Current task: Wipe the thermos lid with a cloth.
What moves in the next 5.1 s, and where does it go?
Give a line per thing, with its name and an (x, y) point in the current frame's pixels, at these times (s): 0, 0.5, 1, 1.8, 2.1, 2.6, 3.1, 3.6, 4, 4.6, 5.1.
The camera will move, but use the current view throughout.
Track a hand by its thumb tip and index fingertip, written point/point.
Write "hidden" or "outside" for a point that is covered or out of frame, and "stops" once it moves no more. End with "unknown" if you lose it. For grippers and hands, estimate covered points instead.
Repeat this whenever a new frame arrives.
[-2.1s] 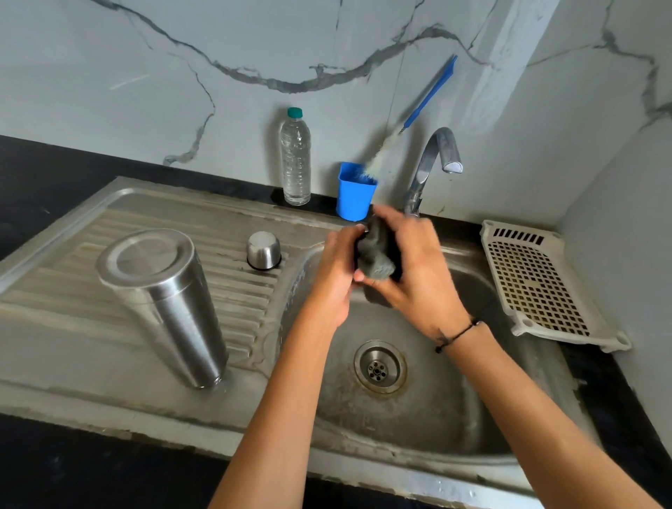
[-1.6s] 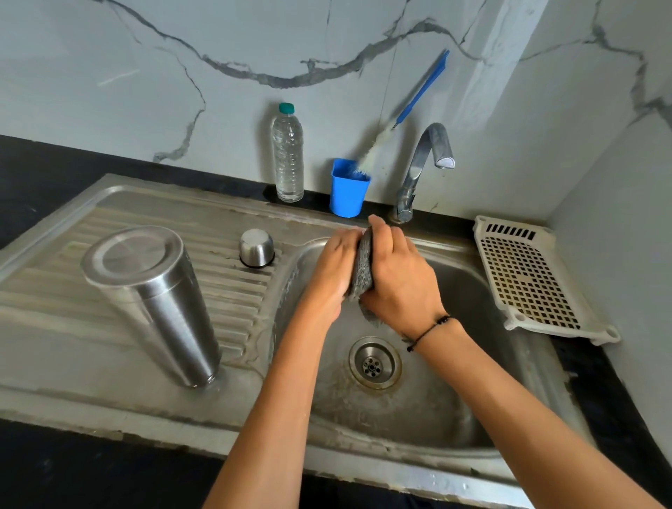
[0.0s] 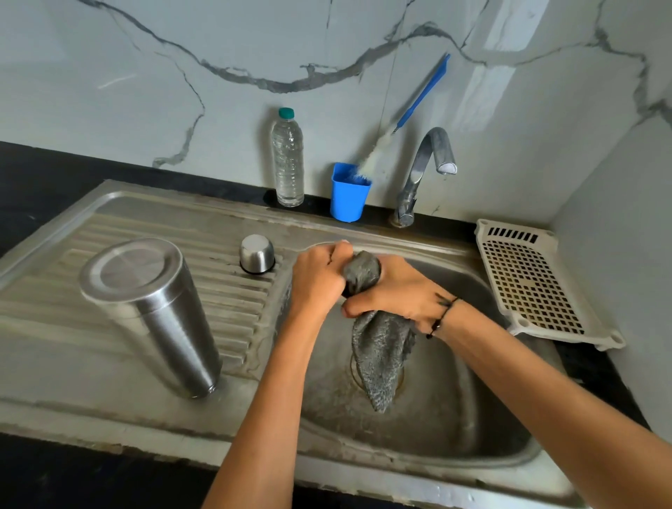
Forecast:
dark grey cloth: (378, 336) (368, 293) (391, 333) (389, 341) (390, 335) (371, 283) (391, 312) (373, 299) (378, 320) (373, 291) (391, 311)
black thermos lid: hidden (357, 278) hidden hidden (364, 275) (371, 267) (378, 258) (358, 281) (375, 266) (362, 272) (376, 270)
left hand: (342, 236)/(342, 273) (350, 237)/(362, 276) (347, 244)/(360, 264) (355, 243)/(360, 274) (350, 239)/(355, 273) (346, 254)/(360, 272) (377, 254)/(376, 261) (359, 246)/(371, 277) (356, 242)/(363, 268) (358, 261)/(360, 286) (362, 236)/(366, 257)
right hand: (342, 309)/(347, 291) (375, 301)/(376, 258) (348, 304)/(358, 291) (354, 307)/(368, 282) (356, 307)/(371, 311) (346, 304)/(367, 262) (381, 236)/(352, 279) (350, 311)/(363, 259) (374, 242)/(351, 275) (352, 290)/(373, 269) (379, 244)/(373, 269)

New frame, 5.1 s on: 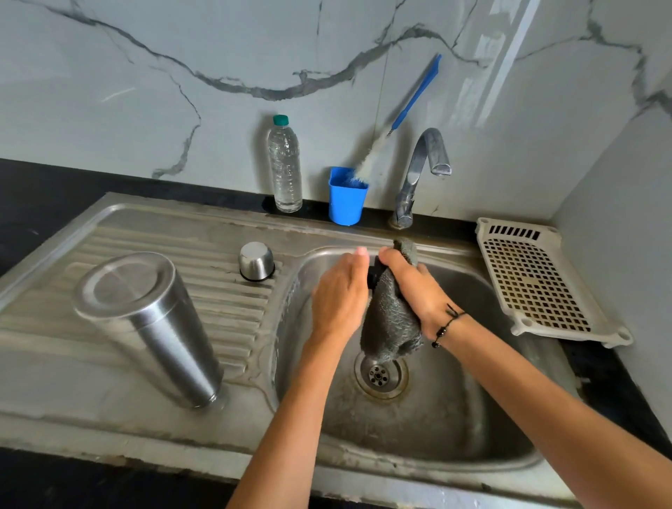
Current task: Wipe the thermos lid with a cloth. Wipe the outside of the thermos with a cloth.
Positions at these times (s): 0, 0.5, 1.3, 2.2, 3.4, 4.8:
dark grey cloth: (390, 315) (363, 293) (372, 292) (352, 318) (299, 330) (377, 233)
black thermos lid: (374, 274) (353, 276) (347, 287) (324, 284) hidden (237, 300)
stainless steel thermos body: (160, 333) (160, 333) (160, 333) (160, 333) (160, 333) (323, 315)
left hand: (357, 241)/(363, 261) (342, 263)/(355, 279) (345, 263)/(356, 296) (337, 293)/(327, 271) (270, 307)/(230, 282) (296, 268)/(317, 269)
right hand: (375, 248)/(371, 273) (339, 299)/(360, 270) (346, 293)/(357, 269) (340, 262)/(349, 282) (275, 282)/(283, 297) (360, 177)/(395, 162)

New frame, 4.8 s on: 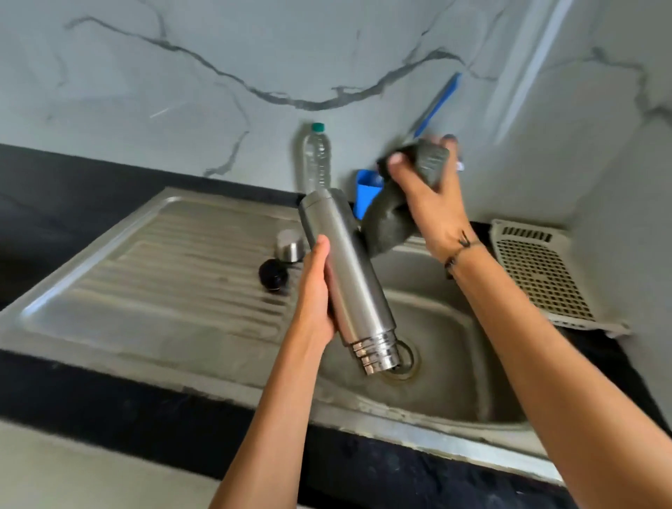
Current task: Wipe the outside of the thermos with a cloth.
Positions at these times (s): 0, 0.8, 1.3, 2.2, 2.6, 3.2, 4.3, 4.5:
dark grey cloth: (397, 205) (375, 286) (386, 203) (382, 212) (377, 274) (373, 241) (384, 279) (433, 231)
stainless steel thermos body: (349, 279) (372, 272) (388, 272) (391, 282) (383, 281) (386, 277) (379, 271) (385, 274)
left hand: (330, 236)/(345, 243) (349, 250)/(393, 256) (375, 229)/(406, 246) (378, 236)/(406, 254) (363, 272)/(386, 279) (373, 248)/(397, 254) (365, 252)/(400, 261) (370, 245)/(394, 258)
right hand: (385, 159)/(413, 150) (377, 280)/(363, 279) (388, 195)/(386, 213) (387, 207)/(375, 204) (380, 262)/(378, 286) (384, 235)/(372, 235) (388, 264)/(371, 279) (446, 183)/(430, 202)

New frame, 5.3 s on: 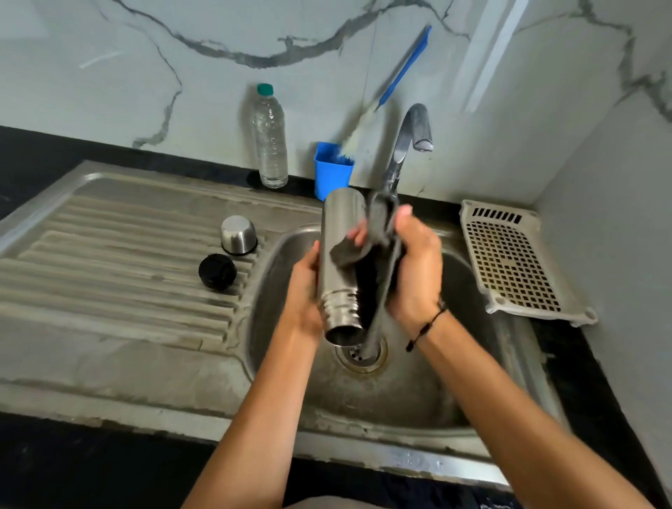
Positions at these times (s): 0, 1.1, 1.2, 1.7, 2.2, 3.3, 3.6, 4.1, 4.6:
dark grey cloth: (376, 254) (401, 204) (381, 198) (359, 303) (390, 178) (394, 185) (327, 239) (358, 201) (330, 266)
stainless steel thermos body: (341, 267) (343, 269) (352, 273) (331, 280) (351, 274) (350, 252) (345, 267) (365, 264) (326, 261)
left hand: (326, 243)/(361, 252) (321, 237)/(360, 257) (344, 235)/(371, 256) (307, 243)/(349, 253) (375, 272)/(340, 243) (368, 280)/(341, 229) (368, 283)/(356, 266) (390, 281)/(361, 229) (333, 235)/(312, 229)
right hand: (391, 204)/(364, 226) (422, 156)/(401, 178) (392, 167)/(383, 186) (354, 271)/(336, 255) (403, 149)/(376, 154) (412, 131)/(374, 159) (324, 219)/(330, 227) (347, 149)/(364, 206) (331, 255)/(327, 215)

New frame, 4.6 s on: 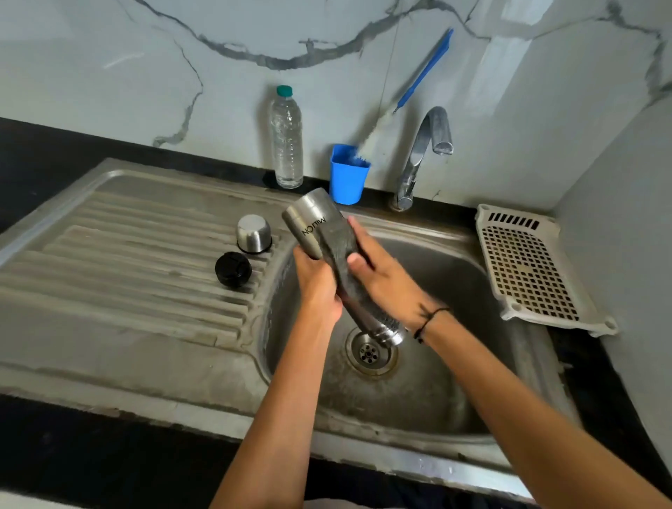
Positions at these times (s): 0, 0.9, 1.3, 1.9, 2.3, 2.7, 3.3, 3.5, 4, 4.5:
dark grey cloth: (346, 268) (400, 316) (460, 290) (450, 249) (402, 210) (388, 204) (400, 226) (397, 229) (438, 209) (433, 228)
stainless steel thermos body: (341, 262) (351, 244) (403, 237) (401, 286) (406, 307) (378, 276) (363, 281) (368, 280) (380, 270) (391, 289)
left hand: (350, 236)/(328, 230) (359, 232)/(319, 211) (356, 253)/(365, 242) (418, 306)/(389, 268) (400, 280)/(397, 261) (410, 277)/(372, 247) (397, 279)/(369, 243) (404, 274)/(374, 232) (404, 286)/(376, 235) (422, 292)/(394, 257)
right hand: (347, 256)/(344, 216) (408, 264)/(391, 271) (464, 229)/(446, 241) (420, 205)/(423, 227) (397, 192)/(419, 204) (390, 187)/(405, 201) (395, 208)/(382, 210) (384, 202)/(380, 208) (430, 174)/(411, 184) (456, 192)/(402, 211)

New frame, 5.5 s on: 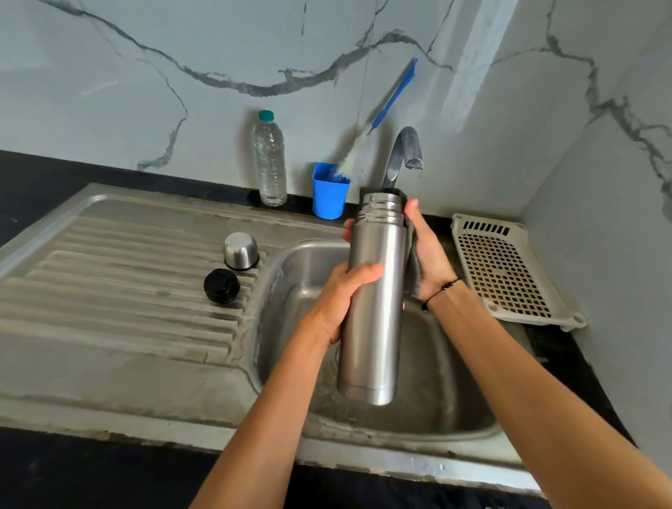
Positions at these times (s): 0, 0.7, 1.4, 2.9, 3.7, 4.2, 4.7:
dark grey cloth: (410, 247) (365, 295) (275, 332) (429, 290) (478, 246) (496, 261) (496, 261)
stainless steel thermos body: (375, 297) (325, 280) (141, 332) (148, 336) stops
left hand: (389, 271)/(391, 274) (351, 259)/(318, 248) (186, 332)/(101, 311) (393, 282)/(387, 265) (466, 249)/(464, 242) (382, 243)/(391, 232) (286, 159)/(287, 145)
right hand: (407, 196)/(355, 218) (361, 289)/(361, 317) (294, 290)/(275, 291) (459, 270)/(429, 271) (478, 256)/(486, 247) (419, 239)/(416, 242) (287, 170)/(291, 161)

